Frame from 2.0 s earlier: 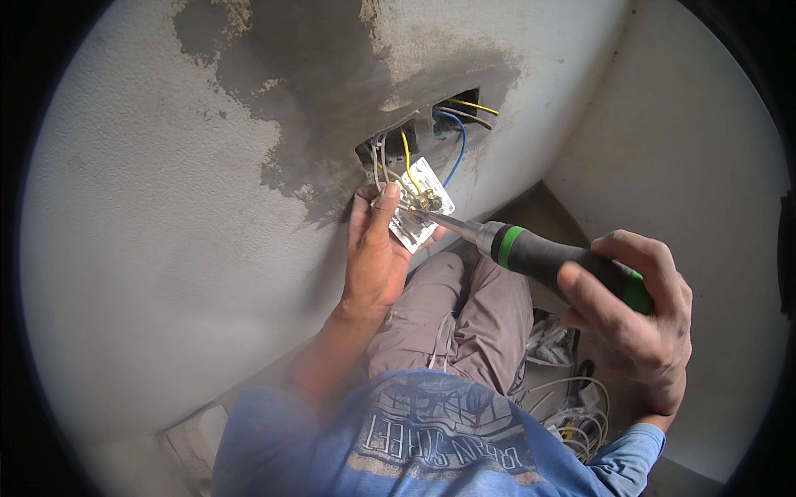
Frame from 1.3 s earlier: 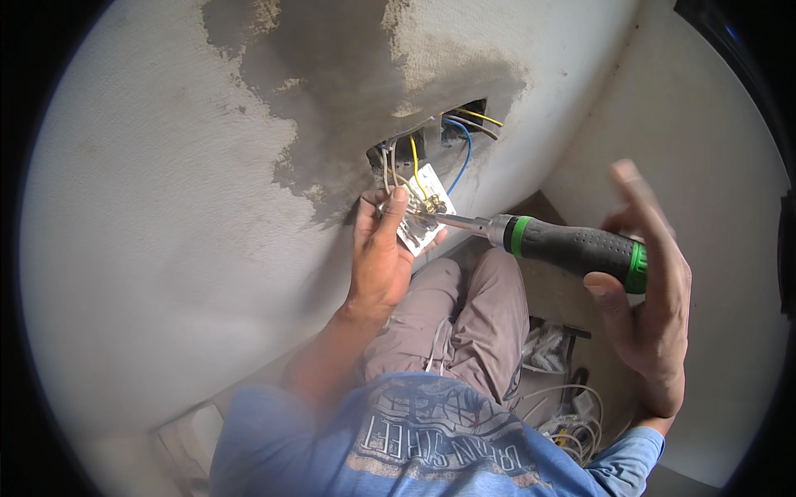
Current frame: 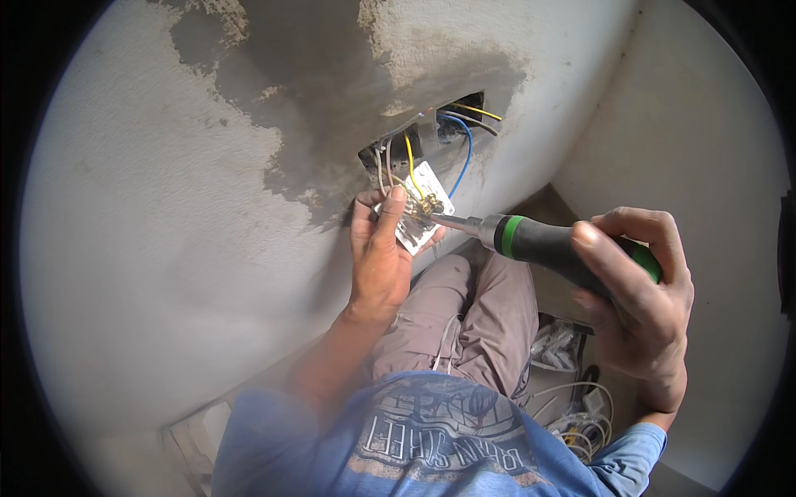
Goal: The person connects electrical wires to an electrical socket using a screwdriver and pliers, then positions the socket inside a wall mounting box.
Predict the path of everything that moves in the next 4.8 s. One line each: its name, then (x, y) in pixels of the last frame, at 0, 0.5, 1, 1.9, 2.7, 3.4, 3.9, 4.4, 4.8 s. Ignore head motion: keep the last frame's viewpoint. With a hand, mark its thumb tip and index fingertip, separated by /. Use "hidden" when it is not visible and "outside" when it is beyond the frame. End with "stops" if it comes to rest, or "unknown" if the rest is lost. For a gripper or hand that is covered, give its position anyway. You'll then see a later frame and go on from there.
green and black screwdriver: (541, 244) (541, 248) (530, 251) (528, 238) (519, 237) (520, 247) (499, 358) (521, 383) (521, 383)
left hand: (394, 191)/(392, 191) (392, 190)/(389, 191) (390, 189)/(390, 189) (392, 188)/(391, 190) (395, 187)/(394, 188) (394, 190)/(396, 186) (391, 189)/(404, 182) (374, 186)/(382, 189) (370, 185)/(381, 187)
right hand: (563, 307)/(578, 213) (560, 308)/(564, 228) (555, 311)/(540, 238) (574, 271)/(517, 245) (555, 265)/(528, 226) (548, 269)/(525, 226) (511, 373)/(508, 350) (449, 300)/(485, 244) (400, 247)/(447, 177)

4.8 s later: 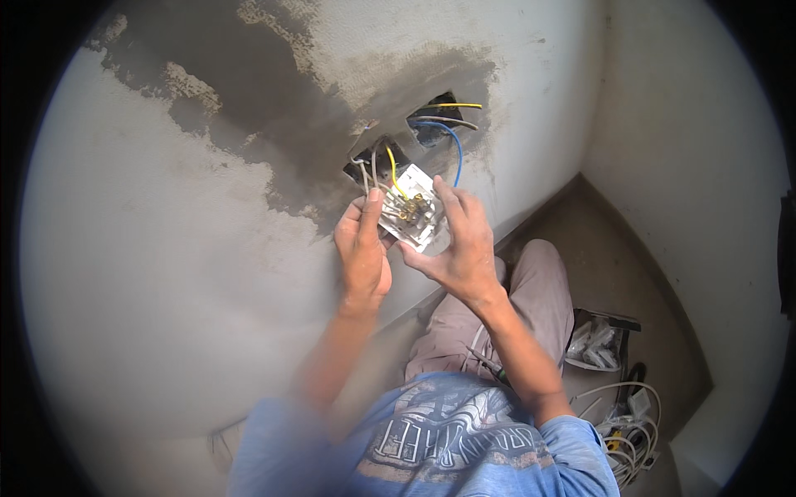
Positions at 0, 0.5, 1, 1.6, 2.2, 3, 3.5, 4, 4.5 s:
short blue wire: hidden hidden hidden hidden (358, 186) (401, 165) (392, 167) (386, 170) (381, 174)
left hand: (373, 192)/(386, 193) (374, 189)/(386, 191) (376, 189)/(388, 189) (368, 204)/(377, 198) (334, 216)/(337, 205) (374, 175)/(402, 157) (391, 177)/(419, 160) (380, 179)/(422, 172) (356, 164)/(389, 145)
right hand: (408, 247)/(442, 175) (412, 244)/(442, 173) (409, 244)/(441, 175) (447, 187)/(457, 141) (381, 214)/(386, 203) (392, 243)/(429, 168) (397, 231)/(423, 194) (403, 228)/(421, 189) (426, 184)/(427, 165)

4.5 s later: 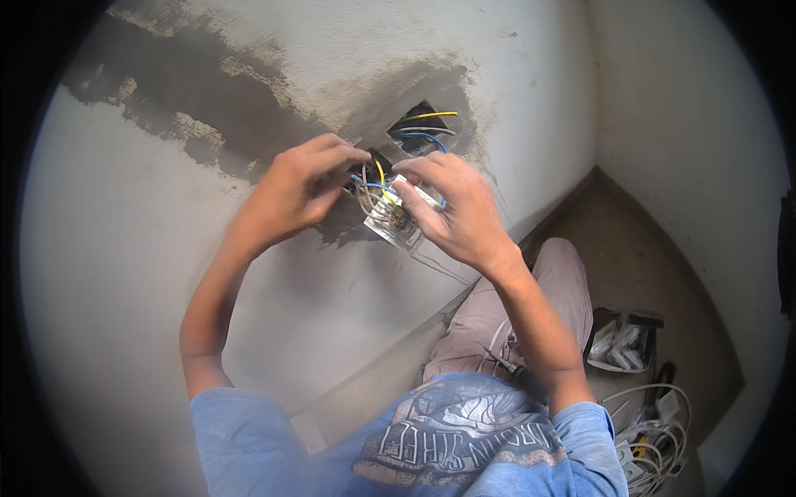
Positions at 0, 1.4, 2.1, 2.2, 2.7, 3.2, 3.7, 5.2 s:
white electrical socket: (393, 220) (393, 220) (404, 212) (406, 212) (401, 212) (404, 214) (404, 214) (409, 218)
short blue wire: (374, 185) (398, 202) hidden hidden hidden (400, 189) (406, 194) (392, 179)
left hand: (344, 179)/(371, 159) (380, 193)/(397, 183) (391, 183)/(391, 181) (387, 183)/(388, 182) (386, 188)/(388, 184) (388, 181)/(386, 175) (392, 184)/(394, 179) (393, 211)/(410, 195)
right hand: (406, 190)/(406, 173) (408, 223)/(422, 172) (406, 248)/(420, 177) (407, 249)/(420, 177) (404, 248)/(418, 176) (405, 196)/(411, 184) (402, 187)/(417, 192) (401, 180)/(424, 189)

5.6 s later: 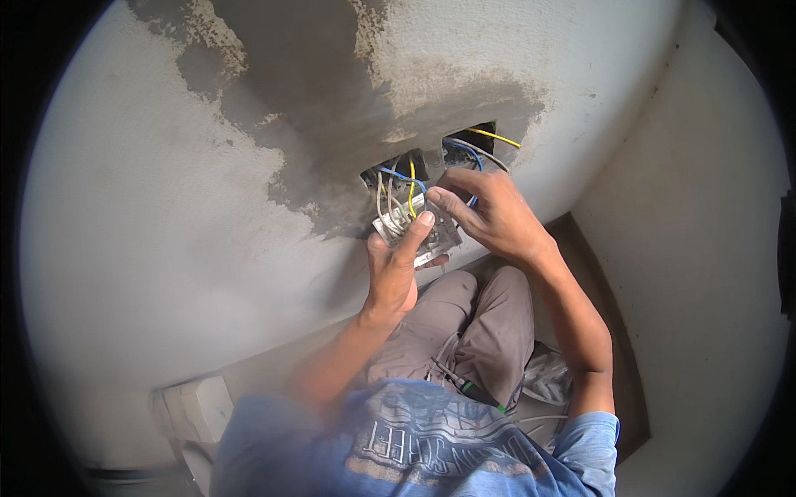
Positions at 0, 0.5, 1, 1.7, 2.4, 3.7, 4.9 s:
white electrical socket: (418, 231) (418, 228) (421, 229) (432, 243) stops
short blue wire: (408, 179) (425, 195) stops
long blue wire: (474, 154) (460, 142) (491, 155) (493, 180) (501, 183) (484, 173) (534, 169)
left hand: (426, 216)/(427, 204) (425, 215)/(425, 206) (425, 211)/(427, 206) (388, 203)/(395, 184) (383, 164)/(402, 154) (381, 174)/(399, 165) (441, 167)/(492, 165)
right hand: (437, 193)/(446, 193) (474, 175)/(466, 157) (489, 178)/(491, 158) (494, 162)/(481, 142) (490, 146)/(476, 139) (474, 162)/(458, 154) (495, 449)/(512, 442)

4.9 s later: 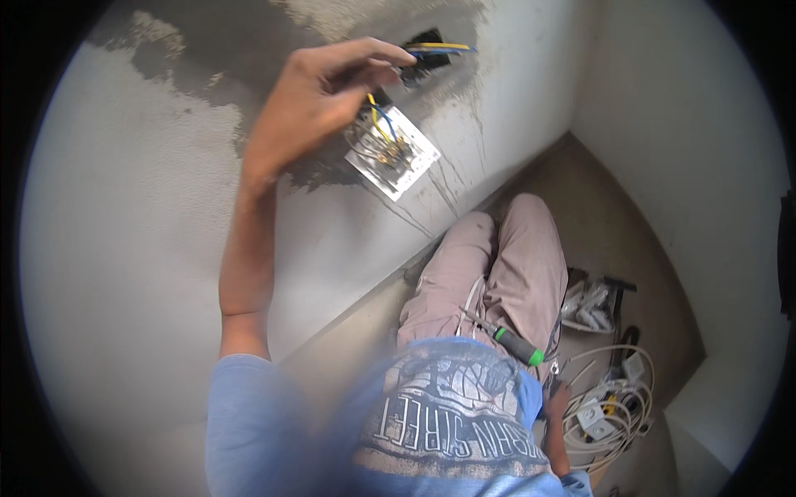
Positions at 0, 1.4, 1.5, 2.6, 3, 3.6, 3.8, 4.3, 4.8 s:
dark-handled pliers: (553, 376) (430, 140) (429, 140) (569, 379) (544, 409) hidden hidden hidden hidden
long blue wire: (442, 52) (430, 55) (429, 55) (437, 65) (436, 64) (430, 78) (428, 83) (436, 73) (399, 64)
left hand: (358, 81)/(401, 62) (383, 82)/(394, 70) (383, 82)/(394, 70) (359, 102)/(375, 89) (364, 108)/(384, 98) (311, 118)/(337, 106) (319, 115)/(342, 105) (359, 99)/(395, 86) (352, 107)/(374, 89)
right hand: (548, 391)/(564, 381) (428, 192)/(436, 184) (427, 192)/(435, 183) (564, 388)/(575, 385) (583, 352)/(588, 348) (422, 90)/(431, 93) (420, 96)/(431, 110) (439, 74)/(427, 96) (391, 102)/(401, 100)

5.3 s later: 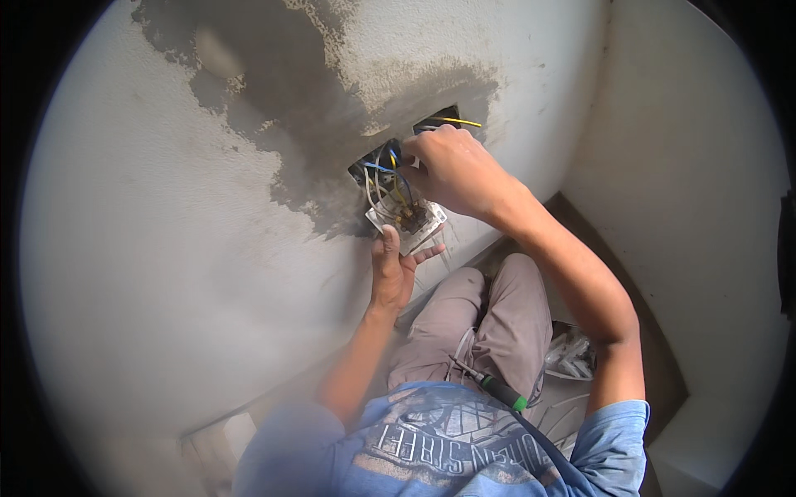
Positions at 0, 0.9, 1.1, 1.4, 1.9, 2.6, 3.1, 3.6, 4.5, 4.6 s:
long blue wire: (396, 152) (408, 163) (408, 159) (395, 161) (396, 164) (404, 163) stops
left hand: (389, 222)/(410, 210) (399, 212)/(422, 195) (403, 216)/(424, 198) (398, 218)/(417, 198) (394, 215)/(419, 194) (399, 213)/(418, 193) (402, 211)/(410, 196) (412, 212)/(415, 196) (443, 212)/(426, 195) (444, 212)/(427, 195)
right hand: (410, 168)/(415, 162) (417, 176)/(423, 180) (414, 172)/(422, 180) (409, 176)/(418, 171) (415, 179)/(417, 184) (413, 175)/(414, 179) (419, 177)/(421, 182) (427, 176)/(424, 180) (418, 176)/(420, 179) (417, 176)/(420, 180)

